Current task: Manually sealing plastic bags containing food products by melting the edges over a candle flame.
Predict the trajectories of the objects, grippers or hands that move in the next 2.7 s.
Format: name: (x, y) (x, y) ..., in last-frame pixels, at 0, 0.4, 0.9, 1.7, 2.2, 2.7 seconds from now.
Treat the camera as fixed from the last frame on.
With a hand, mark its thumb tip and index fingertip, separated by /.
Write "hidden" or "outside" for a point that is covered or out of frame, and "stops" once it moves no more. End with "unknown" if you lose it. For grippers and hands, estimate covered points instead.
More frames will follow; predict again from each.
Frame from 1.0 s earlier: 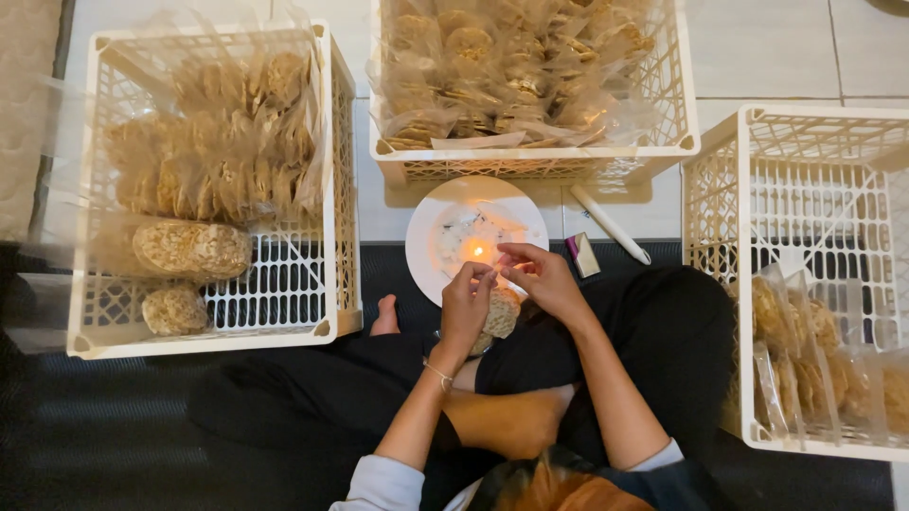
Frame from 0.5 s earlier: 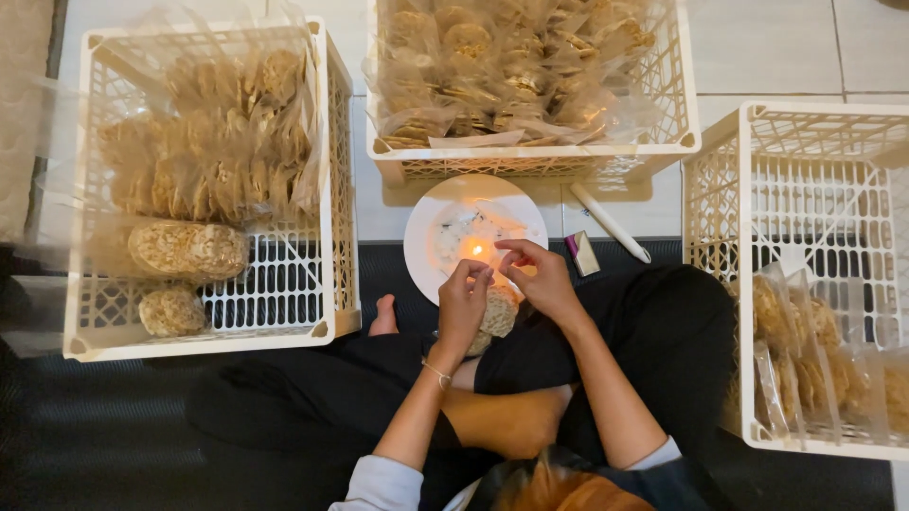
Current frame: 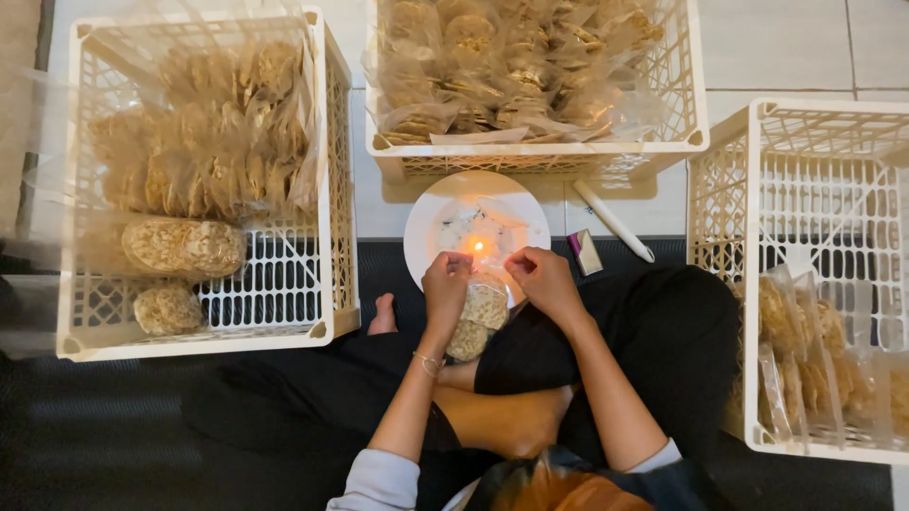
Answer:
clear plastic bag of round crackers: (480, 311) (481, 310) (482, 310) (497, 313) (502, 315) (511, 322)
left hand: (469, 257)/(471, 260) (472, 256)/(472, 260) (475, 257)/(474, 261) (490, 266)/(489, 267) (498, 276)/(498, 276) (509, 284)/(509, 285)
right hand: (508, 266)/(507, 262) (510, 264)/(507, 265) (512, 266)/(511, 267) (504, 268)/(504, 260) (504, 275)/(503, 261) (509, 286)/(508, 268)

